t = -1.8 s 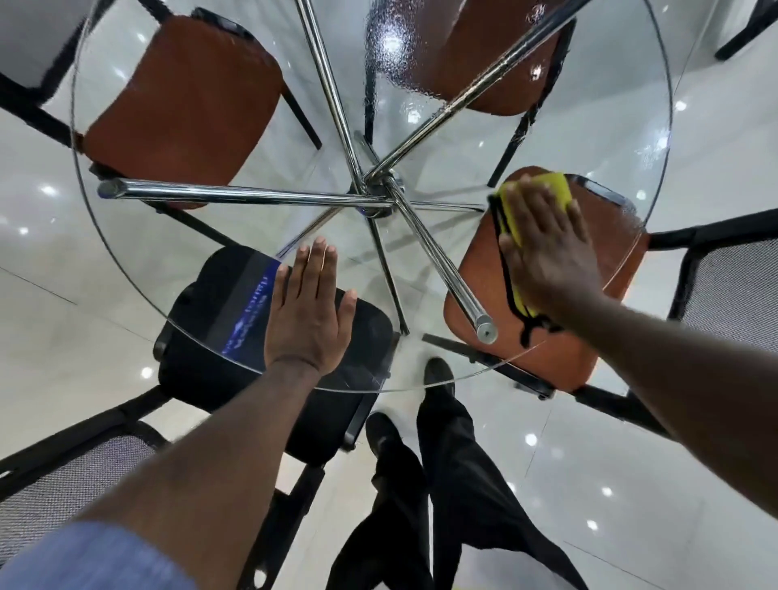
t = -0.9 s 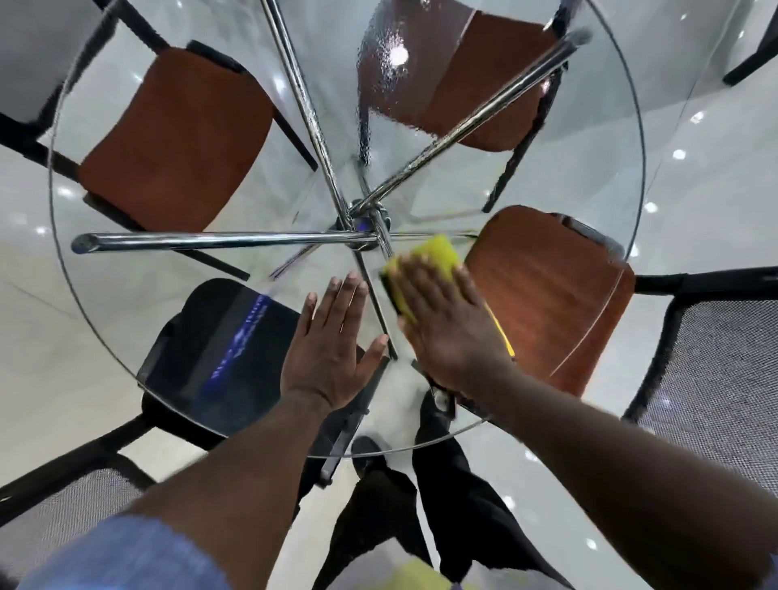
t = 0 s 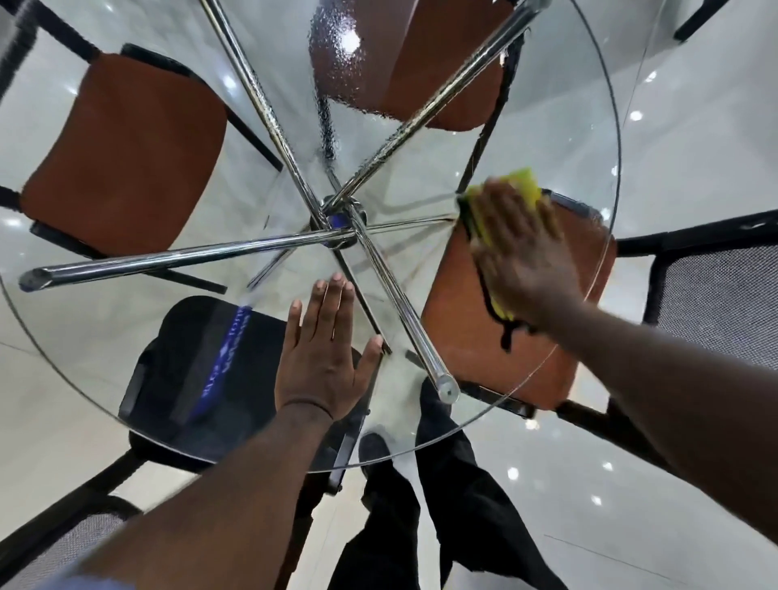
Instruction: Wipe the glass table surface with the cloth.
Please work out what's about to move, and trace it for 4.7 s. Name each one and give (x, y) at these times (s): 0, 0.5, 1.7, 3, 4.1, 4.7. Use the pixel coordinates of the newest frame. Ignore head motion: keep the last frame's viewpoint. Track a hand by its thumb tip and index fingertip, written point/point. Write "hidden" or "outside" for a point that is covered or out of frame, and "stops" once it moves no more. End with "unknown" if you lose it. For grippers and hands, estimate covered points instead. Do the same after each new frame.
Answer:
yellow cloth with black trim: (511, 241) (503, 312) (458, 304) (464, 347) (431, 221) (552, 385)
right hand: (479, 229)/(488, 177) (477, 321)/(479, 273) (416, 332)/(403, 284) (430, 354)/(439, 306) (407, 231)/(400, 184) (546, 359)/(597, 316)

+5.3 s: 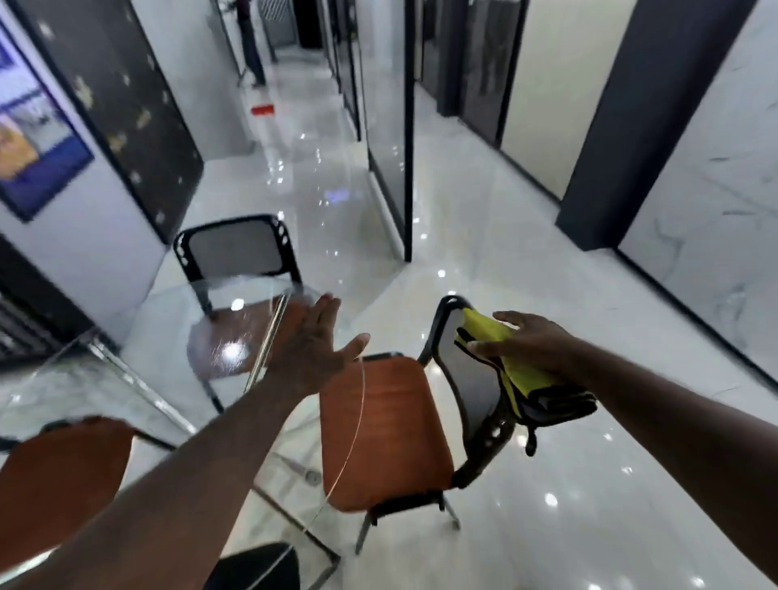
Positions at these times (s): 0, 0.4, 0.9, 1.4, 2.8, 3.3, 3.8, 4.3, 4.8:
yellow cloth with black trim: (520, 367) outside (755, 204) (629, 148) (362, 202) (332, 238) (317, 283) (308, 316) (304, 296)
left hand: (368, 334)/(337, 294) (580, 254)/(538, 213) (631, 207)/(602, 177) (562, 154)/(537, 135) (366, 223)/(338, 247) (369, 246)/(360, 279) (365, 307)/(347, 333) (376, 321)/(350, 340) (376, 322)/(350, 340)
right hand: (468, 347)/(490, 314) (743, 276)/(730, 222) (729, 193)/(722, 151) (616, 142)/(607, 113) (367, 209)/(334, 209) (346, 238)/(313, 256) (331, 282)/(309, 300) (331, 319)/(327, 334) (321, 297)/(325, 305)

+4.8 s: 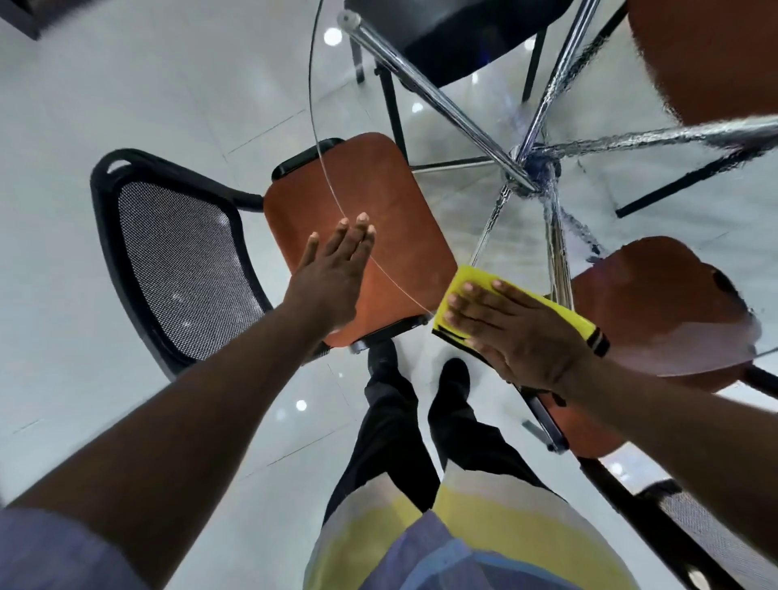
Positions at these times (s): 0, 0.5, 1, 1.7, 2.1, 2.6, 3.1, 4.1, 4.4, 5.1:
yellow cloth with black trim: (511, 316) (510, 311) (535, 239) (543, 204) (553, 115) (521, 118) (561, 177) (607, 106) (595, 293) (533, 249)
left hand: (340, 295)/(366, 223) (374, 244)/(372, 221) (441, 187)/(430, 143) stops
right hand: (476, 332)/(451, 303) (468, 318)/(450, 288) (505, 235)/(509, 192) (513, 211)/(519, 172) (528, 110)/(545, 61) (489, 126)/(482, 91) (527, 152)/(544, 111) (568, 96)/(597, 53) (555, 275)/(586, 241) (498, 239)/(519, 202)

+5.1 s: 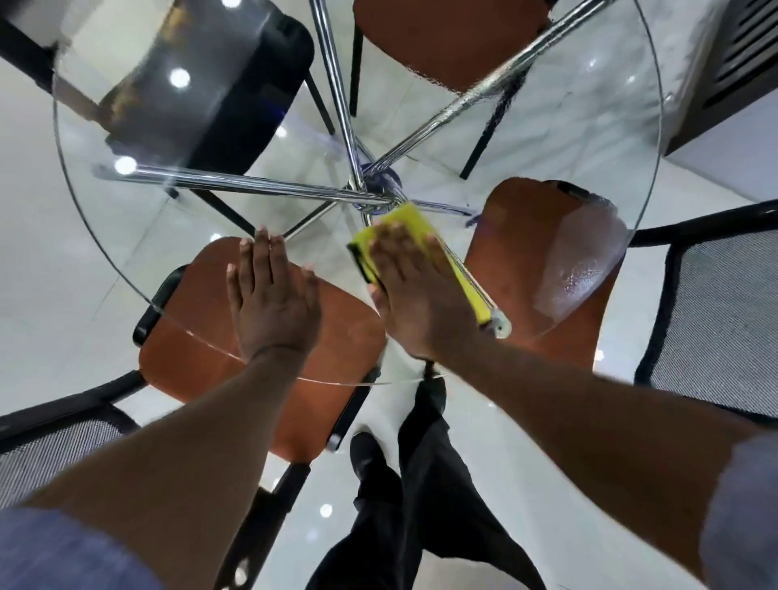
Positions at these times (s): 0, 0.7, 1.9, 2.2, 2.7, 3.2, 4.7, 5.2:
yellow cloth with black trim: (416, 270) (558, 244) (539, 288) (604, 223) (584, 225) (608, 191) (460, 181) (438, 75)
left hand: (300, 270)/(267, 236) (330, 269)/(274, 231) (419, 285)/(401, 223) stops
right hand: (381, 280)/(376, 238) (528, 222)/(545, 185) (503, 286)/(521, 247) (574, 227)/(587, 187) (547, 234)/(549, 194) (586, 190)/(601, 148) (424, 182)/(430, 139) (405, 86)/(411, 51)

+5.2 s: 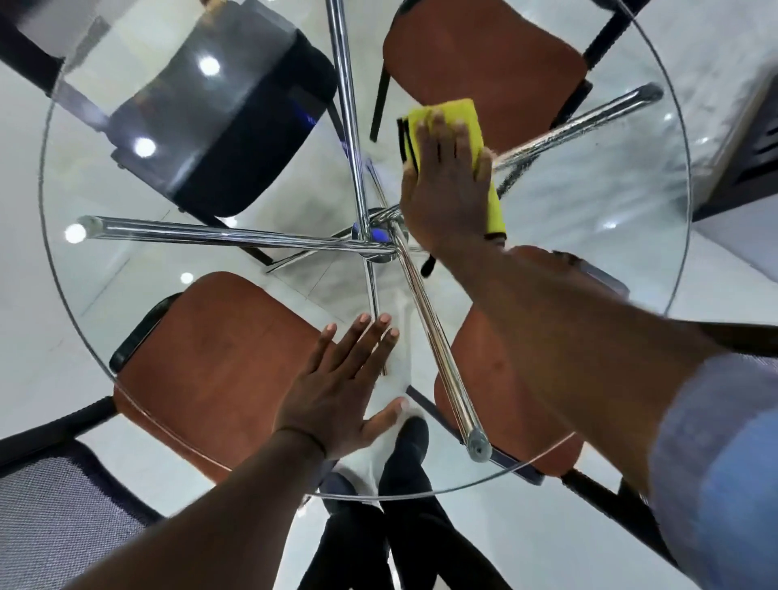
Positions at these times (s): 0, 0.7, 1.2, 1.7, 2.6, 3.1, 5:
yellow cloth with black trim: (452, 170) (586, 411) outside hidden outside outside outside
left hand: (396, 394)/(385, 329) (399, 401)/(388, 332) outside/(764, 479) unknown
right hand: (415, 178)/(427, 140) (571, 402)/(592, 359) outside unknown

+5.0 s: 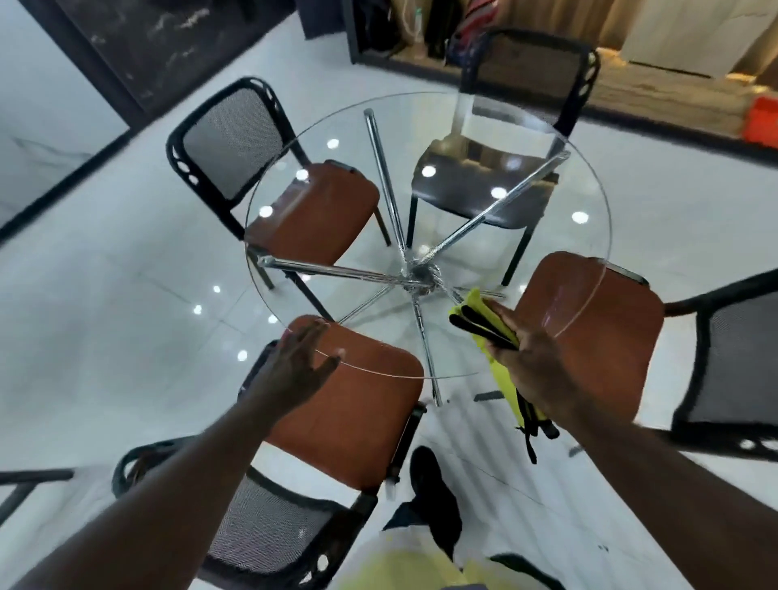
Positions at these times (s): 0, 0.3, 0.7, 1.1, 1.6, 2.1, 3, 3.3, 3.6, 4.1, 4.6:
yellow cloth with black trim: (501, 355) (411, 313) (382, 327) (390, 325) (352, 307) (346, 344) (363, 343) (292, 297) (343, 320) (316, 273) (375, 281)
right hand: (487, 345)/(480, 301) (427, 322)/(400, 287) (374, 352)/(353, 328) (378, 346)/(358, 321) (330, 318)/(310, 298) (350, 363)/(318, 357) (334, 374)/(329, 359) (267, 315)/(256, 305) (340, 336)/(313, 321) (302, 284)/(284, 264) (368, 288)/(347, 272)

